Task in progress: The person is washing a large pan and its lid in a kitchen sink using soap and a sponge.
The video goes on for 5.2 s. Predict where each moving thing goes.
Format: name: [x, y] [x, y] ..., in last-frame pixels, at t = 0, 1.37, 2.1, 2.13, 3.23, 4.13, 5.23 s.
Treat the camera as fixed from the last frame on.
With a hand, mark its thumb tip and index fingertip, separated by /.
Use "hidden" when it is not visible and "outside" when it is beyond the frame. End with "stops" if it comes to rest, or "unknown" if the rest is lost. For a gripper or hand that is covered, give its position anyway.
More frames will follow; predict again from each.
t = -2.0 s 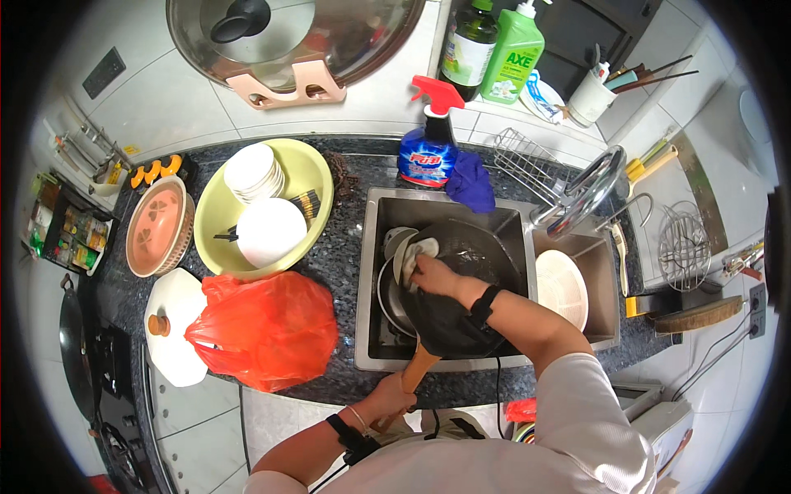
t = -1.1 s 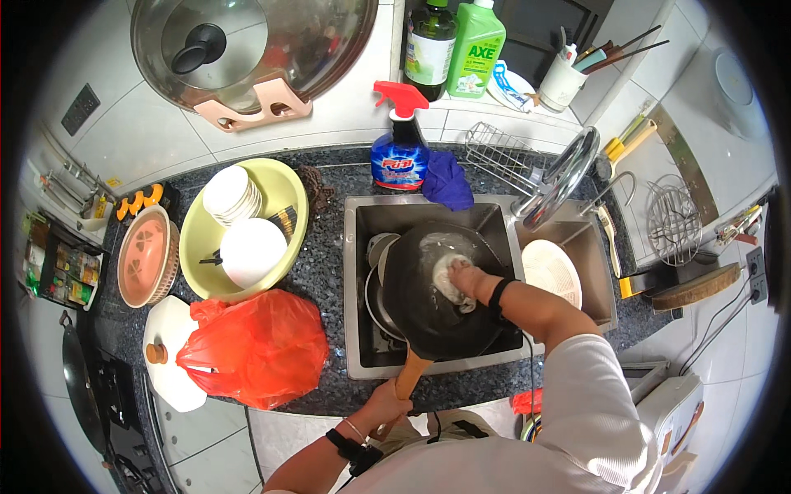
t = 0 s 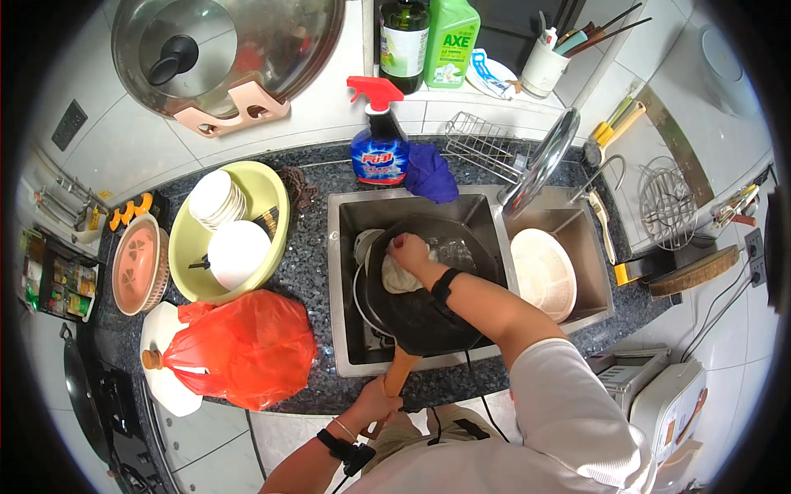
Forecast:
off-white dishcloth: [402, 268] [399, 259] [436, 253] [435, 254] [432, 250] [417, 246] [432, 258]
right hand: [386, 249]/[394, 241] [393, 230]/[395, 230] [458, 217]/[453, 222] [458, 217]/[454, 222] [447, 217]/[446, 220] [422, 211]/[423, 214] [422, 257]/[431, 242]

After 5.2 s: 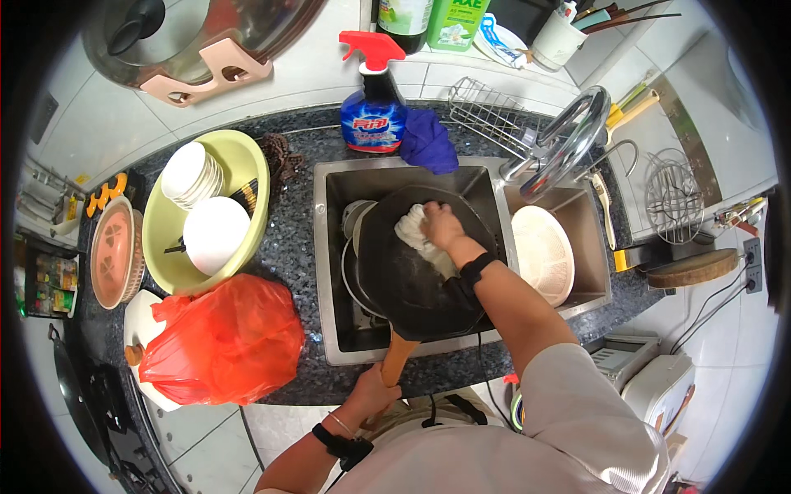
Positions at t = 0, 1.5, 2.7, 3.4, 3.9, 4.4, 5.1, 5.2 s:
black pan with wooden handle: [425, 263] [418, 264] [421, 264] [423, 265] [419, 264] [412, 256] [379, 237] [380, 238]
off-white dishcloth: [420, 233] [453, 244] [445, 246] [416, 221] [415, 302] [438, 270] [460, 265] [457, 264]
left hand: [398, 390]/[390, 373] [397, 388]/[390, 370] [398, 389]/[390, 371] [397, 389]/[390, 371] [396, 387]/[390, 370] [364, 383]/[357, 367] [293, 374]/[287, 366] [286, 373]/[281, 365]
right hand: [410, 232]/[419, 216] [467, 255]/[468, 250] [447, 271]/[445, 259] [416, 228]/[419, 223] [406, 311]/[415, 303] [447, 244]/[429, 260] [470, 241]/[457, 245] [467, 238]/[455, 242]

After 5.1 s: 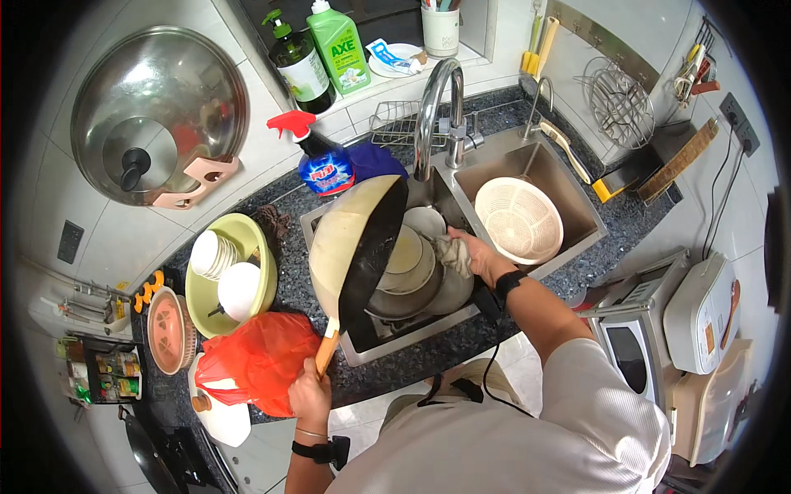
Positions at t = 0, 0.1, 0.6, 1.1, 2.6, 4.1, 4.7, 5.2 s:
black pan with wooden handle: [362, 251] [362, 251] [362, 252] [381, 261] [397, 270] [402, 264] stops
off-white dishcloth: [454, 254] [452, 254] [456, 251] [422, 241] [438, 254] stops
left hand: [323, 377]/[315, 370] [317, 376]/[310, 370] [341, 377]/[335, 368] [381, 374]/[375, 366] [396, 377]/[390, 368] [390, 375]/[385, 365] stops
right hand: [450, 230]/[442, 237] [447, 228]/[440, 236] [454, 219]/[458, 231] [419, 227]/[425, 233] [289, 13]/[284, 19] [456, 177]/[457, 200] [472, 124]/[483, 134] [474, 125]/[482, 133]

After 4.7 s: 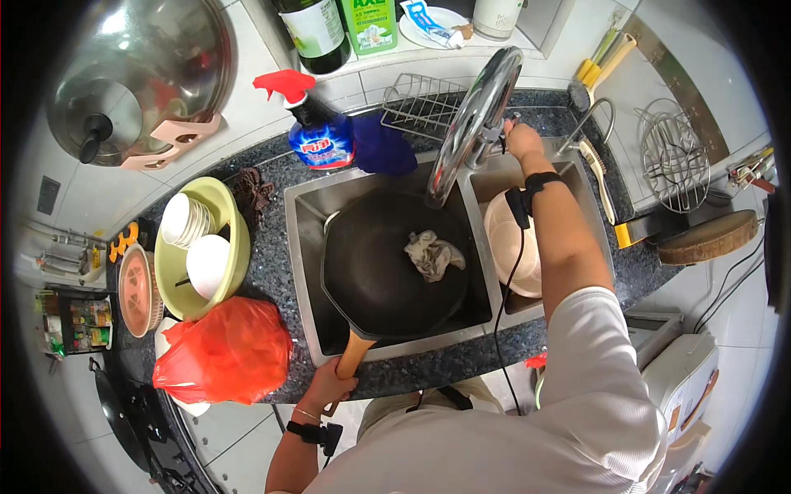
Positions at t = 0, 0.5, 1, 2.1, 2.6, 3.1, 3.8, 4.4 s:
off-white dishcloth: [433, 256] [433, 256] [433, 256] [433, 256] [428, 258] [375, 250] [368, 298] [412, 293]
right hand: [505, 120]/[513, 134] [507, 122]/[513, 132] [480, 172]/[481, 183] [418, 224]/[413, 216] [433, 271]/[424, 248] [389, 258]/[371, 235] [382, 314]/[384, 299] [429, 318]/[412, 298]

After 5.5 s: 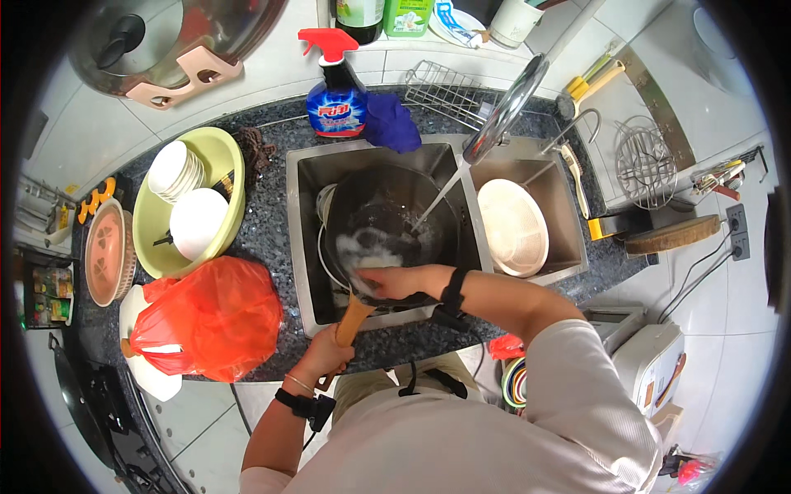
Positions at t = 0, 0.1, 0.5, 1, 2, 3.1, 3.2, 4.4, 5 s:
off-white dishcloth: [372, 273] [367, 263] [434, 234] [403, 251] [403, 251] [413, 227] [412, 250] [344, 234] [433, 215]
right hand: [382, 299]/[356, 276] [372, 288]/[348, 265] [437, 255]/[435, 246] [410, 210]/[407, 214] [506, 130]/[510, 112] [421, 241]/[417, 234] [419, 270]/[418, 266] [358, 260]/[352, 250] [431, 213]/[427, 203]

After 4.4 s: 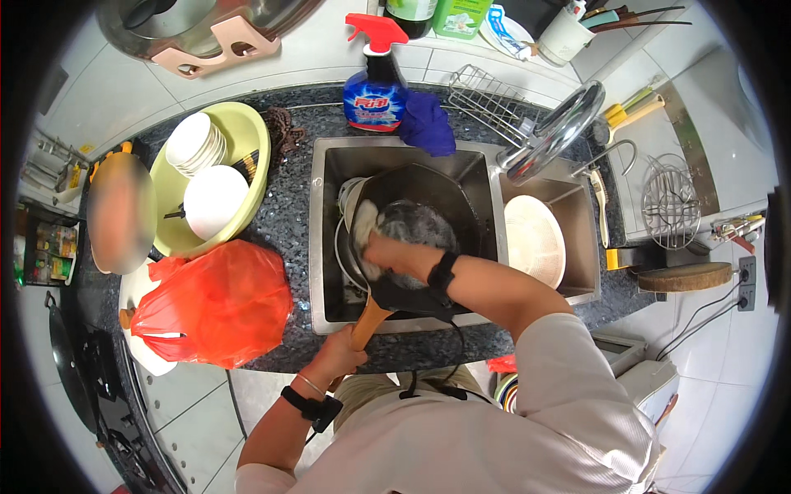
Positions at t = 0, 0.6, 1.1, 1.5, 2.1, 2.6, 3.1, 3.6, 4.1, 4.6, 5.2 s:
off-white dishcloth: [366, 232] [458, 225] [446, 224] [421, 264] [446, 205] [391, 259] [441, 242] [408, 202] [405, 269] [446, 231] [434, 249]
right hand: [375, 259]/[370, 248] [455, 222]/[452, 211] [459, 220]/[455, 207] [443, 280]/[439, 275] [443, 229]/[444, 217] [390, 279]/[389, 266] [438, 262]/[441, 254] [399, 216]/[400, 210] [398, 275]/[397, 271] [439, 246]/[439, 243] [456, 260]/[442, 246]

